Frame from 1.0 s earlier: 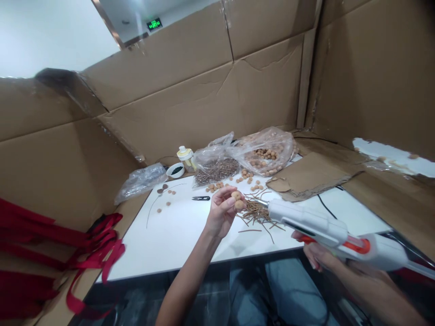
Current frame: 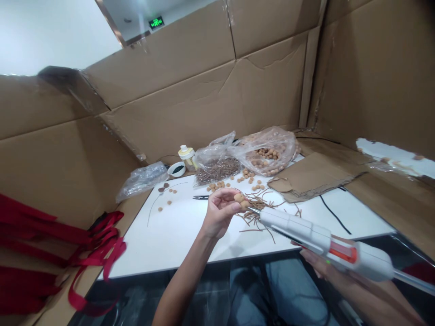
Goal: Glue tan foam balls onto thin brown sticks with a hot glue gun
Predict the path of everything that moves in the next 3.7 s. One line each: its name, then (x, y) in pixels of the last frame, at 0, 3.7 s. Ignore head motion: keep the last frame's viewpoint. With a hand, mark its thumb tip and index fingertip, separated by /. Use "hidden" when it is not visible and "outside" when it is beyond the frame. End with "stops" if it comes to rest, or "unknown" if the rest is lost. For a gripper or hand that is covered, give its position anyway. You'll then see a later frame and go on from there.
tan foam ball: (239, 197) (246, 209)
tan foam ball: (244, 205) (247, 219)
left hand: (242, 206)/(237, 195) (246, 214)/(245, 207)

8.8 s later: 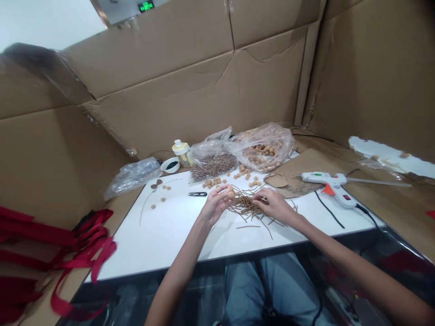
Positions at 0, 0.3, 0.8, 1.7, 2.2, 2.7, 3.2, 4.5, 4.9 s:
tan foam ball: (230, 188) (222, 185) (223, 146) (230, 140) (231, 140) (231, 139) (232, 139) (219, 134) (222, 136)
tan foam ball: (231, 195) (224, 192) (224, 154) (229, 149) (231, 148) (233, 146) (235, 146) (221, 143) (224, 144)
thin brown stick: hidden hidden (239, 146) (237, 130) (237, 136) (235, 136) (235, 137) (234, 130) (235, 128)
left hand: (232, 193)/(229, 188) (224, 189)/(221, 184) (226, 150)/(223, 145) (230, 141)/(230, 138) (231, 140)/(231, 137) (234, 140)/(234, 135) (236, 142)/(235, 136) (221, 137)/(220, 132) (224, 138)/(224, 135)
right hand: (253, 201)/(253, 203) (246, 197)/(251, 199) (243, 148)/(244, 152) (238, 131)/(238, 132) (241, 138)/(239, 140) (241, 137)/(237, 142) (241, 137)/(237, 142) (236, 142)/(244, 143) (233, 142)/(236, 138)

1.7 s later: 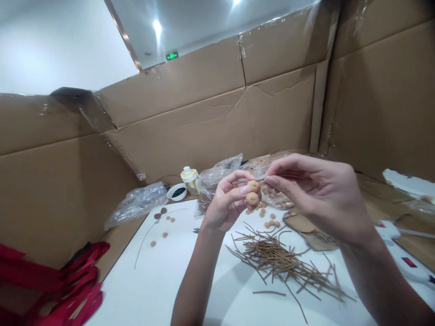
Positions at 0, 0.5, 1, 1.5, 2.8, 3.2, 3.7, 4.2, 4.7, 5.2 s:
tan foam ball: (254, 187) (256, 188) (256, 188) (257, 189) (240, 182) (244, 183) (245, 181) (241, 181) (241, 181) (267, 162)
tan foam ball: (252, 198) (256, 199) (259, 199) (262, 199) (243, 193) (247, 194) (249, 192) (246, 190) (244, 190) (248, 185)
thin brown stick: (265, 179) (265, 187) (263, 187) (262, 188) (262, 180) (262, 178) (257, 171) (252, 175) (251, 173) (264, 174)
left hand: (255, 190)/(252, 182) (257, 191)/(254, 183) (262, 192)/(259, 183) (263, 193)/(261, 185) (244, 186)/(241, 178) (248, 188)/(245, 179) (247, 185)/(244, 177) (246, 185)/(241, 179) (241, 181)/(236, 177) (250, 189)/(243, 179)
right hand: (266, 181)/(268, 184) (270, 189)/(268, 193) (271, 189)/(266, 196) (270, 188)/(265, 196) (267, 200)/(276, 199) (263, 200)/(267, 195) (252, 189)/(256, 191) (252, 193)/(250, 194) (248, 191)/(246, 186) (256, 181)/(257, 180)

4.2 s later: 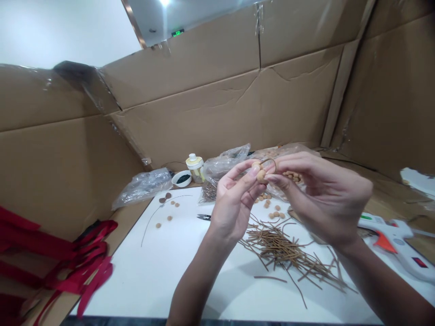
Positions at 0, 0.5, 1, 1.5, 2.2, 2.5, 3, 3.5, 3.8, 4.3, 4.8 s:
tan foam ball: (256, 167) (256, 167) (293, 145) (302, 142) (334, 133) (286, 147) (263, 183) (269, 175) (270, 177) (266, 182) (279, 176)
tan foam ball: (262, 177) (259, 176) (266, 170) (269, 177) (274, 179) (302, 205) hidden hidden hidden hidden hidden
thin brown stick: (271, 159) (269, 158) (287, 158) (295, 162) (309, 158) (287, 172) (279, 185) (281, 178) (281, 177) (278, 183) (292, 178)
left hand: (263, 171)/(256, 165) (257, 166)/(250, 163) (268, 175)/(262, 163) (273, 179)/(272, 170) (272, 189)/(278, 182) (240, 174)/(259, 159) (266, 175)/(260, 179) (277, 184)/(275, 169) (274, 180)/(276, 173) (271, 184)/(273, 186) (257, 173)/(269, 153)
right hand: (269, 180)/(270, 179) (265, 177)/(265, 170) (276, 167)/(280, 164) (277, 173)/(279, 172) (289, 171)/(287, 170) (278, 181)/(289, 197) (275, 191)/(285, 201) (280, 184)/(278, 184) (281, 186)/(281, 185) (281, 191)/(277, 191) (298, 187)/(289, 189)

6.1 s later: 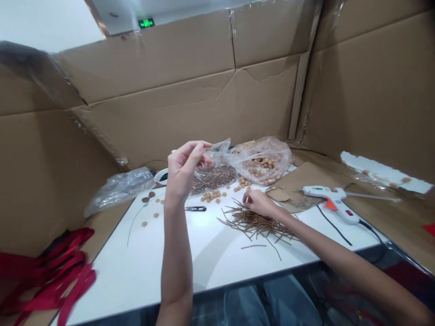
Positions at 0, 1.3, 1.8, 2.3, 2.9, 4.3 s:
white hot glue gun: (331, 197) (334, 191) (372, 212) (365, 215) (356, 219) (355, 225)
tan foam ball: hidden hidden (259, 172) (260, 175) (265, 180) (266, 181)
left hand: (201, 145)/(211, 147) (258, 195)/(256, 197) (259, 170)/(258, 170) (265, 178)/(259, 171) (267, 181)/(266, 174) (268, 187)/(271, 174)
right hand: (241, 205)/(244, 204) (334, 200)/(339, 201) (343, 225)/(351, 243) unknown

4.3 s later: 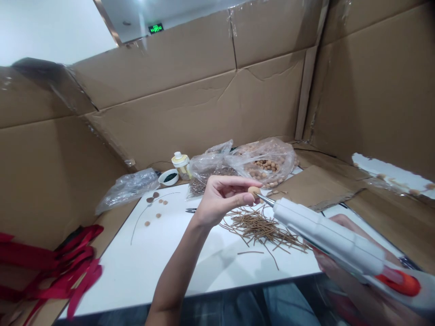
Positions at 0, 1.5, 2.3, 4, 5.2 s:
white hot glue gun: hidden (419, 241) hidden (349, 181) (352, 199)
tan foam ball: (254, 193) (250, 186) (259, 184) (246, 164) (250, 165)
tan foam ball: hidden (251, 190) (265, 193) (250, 173) (252, 175)
left hand: (255, 199)/(259, 185) (253, 183)/(249, 183) (266, 189)/(256, 180) (250, 166)/(245, 165) (252, 166)/(248, 165)
right hand: (311, 245)/(321, 247) (360, 260)/(358, 276) (312, 247)/(314, 246) (331, 187)/(341, 194) (341, 201)/(363, 220)

